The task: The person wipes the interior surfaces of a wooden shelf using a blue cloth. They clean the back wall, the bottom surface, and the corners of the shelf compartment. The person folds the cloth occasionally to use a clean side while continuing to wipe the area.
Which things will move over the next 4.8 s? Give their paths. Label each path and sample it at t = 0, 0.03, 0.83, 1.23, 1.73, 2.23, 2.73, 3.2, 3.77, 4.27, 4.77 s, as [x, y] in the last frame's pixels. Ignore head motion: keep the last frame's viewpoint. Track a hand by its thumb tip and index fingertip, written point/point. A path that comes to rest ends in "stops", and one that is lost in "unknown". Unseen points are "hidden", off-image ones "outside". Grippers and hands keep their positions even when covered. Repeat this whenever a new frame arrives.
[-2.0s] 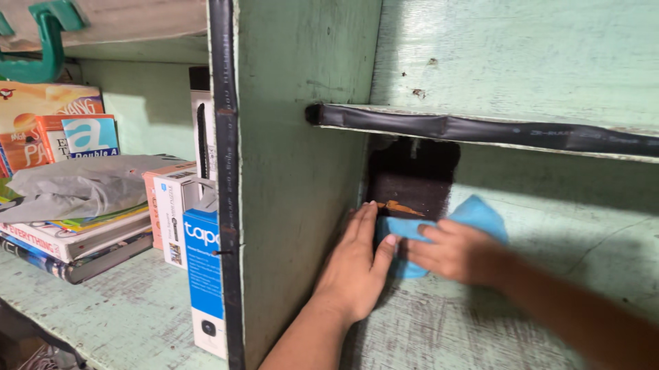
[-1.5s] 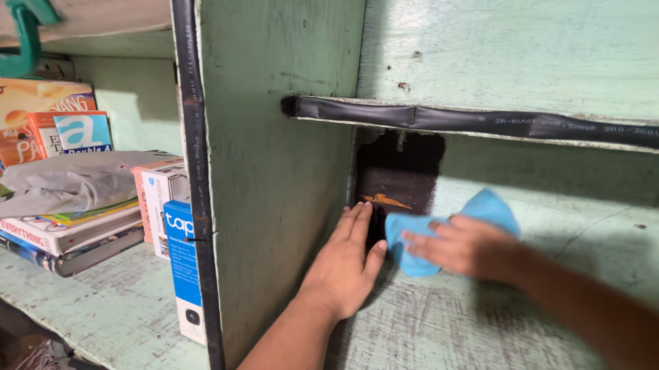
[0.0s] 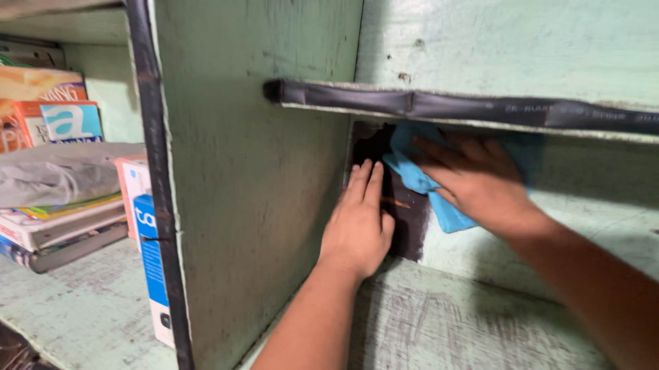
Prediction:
blue cloth: [453, 173] [453, 174] [483, 226] [494, 237] [494, 213] [457, 194] [475, 183] [540, 183] [411, 175] [413, 182] [571, 198]
left hand: [382, 214]/[374, 163] [384, 215]/[376, 163] [387, 221]/[382, 169] [386, 221]/[380, 169] [384, 220]/[380, 170] [395, 220]/[378, 167] [389, 222]/[369, 161] [405, 226]/[398, 164] [376, 208]/[359, 156] [370, 213]/[350, 157] [402, 228]/[405, 167]
right hand: [430, 205]/[411, 181] [433, 199]/[415, 170] [481, 235]/[432, 229] [492, 259]/[450, 252] [479, 231]/[447, 211] [435, 209]/[403, 185] [456, 181]/[440, 156] [484, 188]/[500, 144] [393, 165]/[380, 144] [402, 174]/[388, 152] [521, 201]/[520, 166]

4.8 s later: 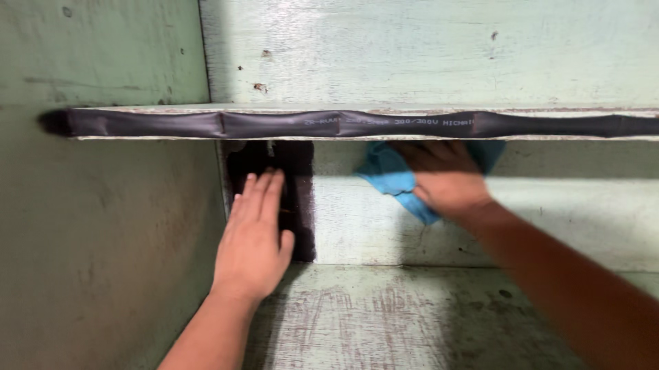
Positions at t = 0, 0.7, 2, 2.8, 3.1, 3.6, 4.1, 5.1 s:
blue cloth: [422, 177] [397, 212] [337, 215] [381, 217] [341, 186] [295, 168] [279, 162] [299, 191]
left hand: [285, 232]/[276, 171] [276, 226]/[264, 171] [270, 216]/[264, 171] [276, 222]/[267, 172] [273, 220]/[253, 170] [239, 199]/[224, 166] [231, 193]/[221, 163] [248, 201]/[231, 168]
right hand: [386, 186]/[385, 154] [394, 221]/[357, 220] [330, 224]/[305, 221] [374, 226]/[343, 231] [334, 195]/[299, 179] [250, 182]/[233, 165] [233, 184]/[217, 164] [259, 218]/[250, 199]

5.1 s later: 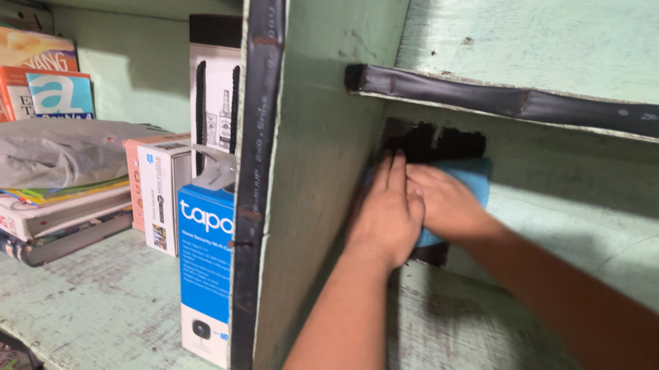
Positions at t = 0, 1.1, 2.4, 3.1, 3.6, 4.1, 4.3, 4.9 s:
blue cloth: [453, 190] [490, 249] [598, 212] [639, 190] outside outside outside outside
left hand: [416, 189]/[395, 153] [387, 213]/[405, 162] [419, 243]/[426, 189] [416, 246]/[422, 186] [537, 232]/[509, 168] [563, 237]/[586, 167] [561, 239]/[591, 168] [580, 253]/[582, 174]
right hand: [402, 208]/[395, 188] [474, 273]/[445, 261] [558, 234]/[544, 190] [621, 202]/[577, 166] outside/[620, 173] outside/[636, 188] outside outside

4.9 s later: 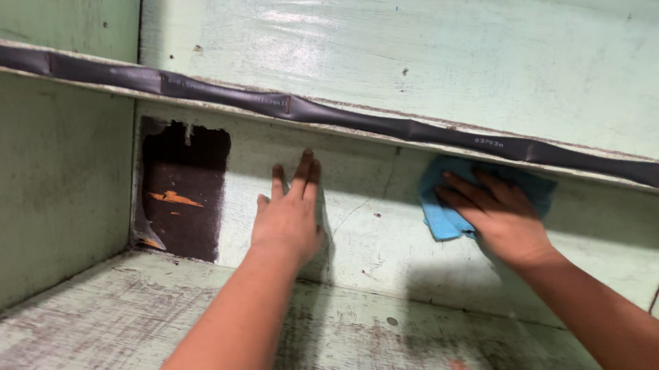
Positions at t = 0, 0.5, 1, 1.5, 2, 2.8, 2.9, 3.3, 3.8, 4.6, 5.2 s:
blue cloth: [479, 197] [524, 206] [576, 218] [636, 234] outside [629, 310] [634, 309] [475, 227] [412, 248] [354, 244] [345, 242]
left hand: [316, 231]/[313, 163] [325, 234]/[322, 167] [349, 251]/[350, 183] [351, 253]/[349, 182] [350, 256]/[351, 187] [353, 255]/[348, 186] [353, 250]/[348, 188] [336, 226]/[336, 188] [309, 210]/[306, 178] [300, 175]/[292, 184] [295, 170]/[286, 154]
right hand: [467, 213]/[433, 191] [514, 224]/[473, 197] [566, 238]/[537, 200] [620, 245]/[616, 204] [654, 246]/outside [635, 270]/outside [627, 267]/[656, 261] [462, 246]/[467, 224] [399, 284]/[364, 245] [334, 264]/[314, 234] [328, 265]/[304, 234]

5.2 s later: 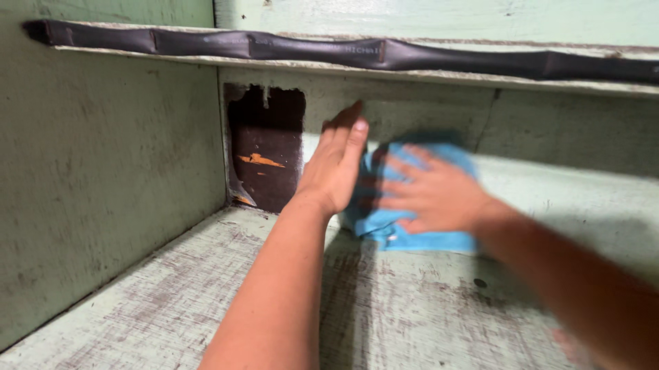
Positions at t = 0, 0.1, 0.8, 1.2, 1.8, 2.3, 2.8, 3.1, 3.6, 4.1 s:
blue cloth: [412, 197] [430, 168] [415, 201] [440, 200] [477, 202] [500, 204] [477, 208] [445, 175] [478, 210] [501, 208]
left hand: [358, 122]/[349, 108] [356, 125]/[350, 110] [370, 135]/[358, 121] [384, 149]/[366, 124] [451, 177]/[444, 157] [535, 228]/[499, 156] [483, 230]/[528, 194] [464, 184]/[475, 132] [481, 230]/[543, 215] [504, 242]/[578, 228]
right hand: [394, 220]/[369, 189] [398, 194]/[378, 161] [400, 222]/[376, 197] [423, 222]/[393, 195] [459, 221]/[435, 191] [598, 269]/[548, 248] [658, 249]/[623, 219] [642, 246]/[609, 219] outside/[621, 223] outside

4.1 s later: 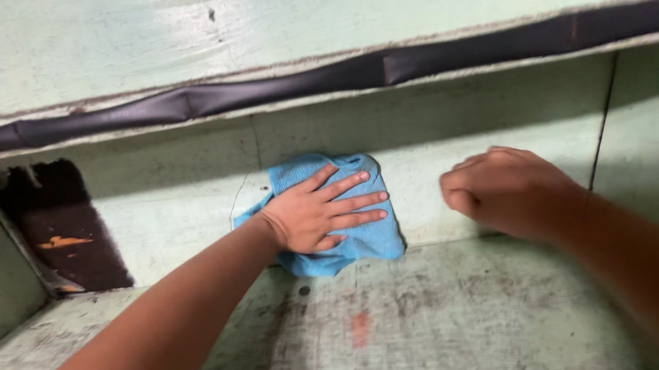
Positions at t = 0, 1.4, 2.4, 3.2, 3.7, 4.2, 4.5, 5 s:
blue cloth: [324, 214] [307, 187] [470, 164] [518, 176] [506, 200] [446, 203] [373, 212] [248, 229]
left hand: [340, 243]/[385, 212] [332, 191]/[362, 152] [495, 166]/[554, 127] [544, 190]/[597, 156] [523, 233]/[573, 206] [459, 235]/[512, 205] [383, 242]/[432, 215] [275, 259]/[312, 235]
right hand: [454, 197]/[472, 204] [504, 188]/[519, 198] [576, 179]/[579, 192] [605, 132]/[603, 143] [609, 133]/[604, 145] [605, 136]/[602, 146] [599, 139]/[595, 147] [599, 142]/[593, 150]

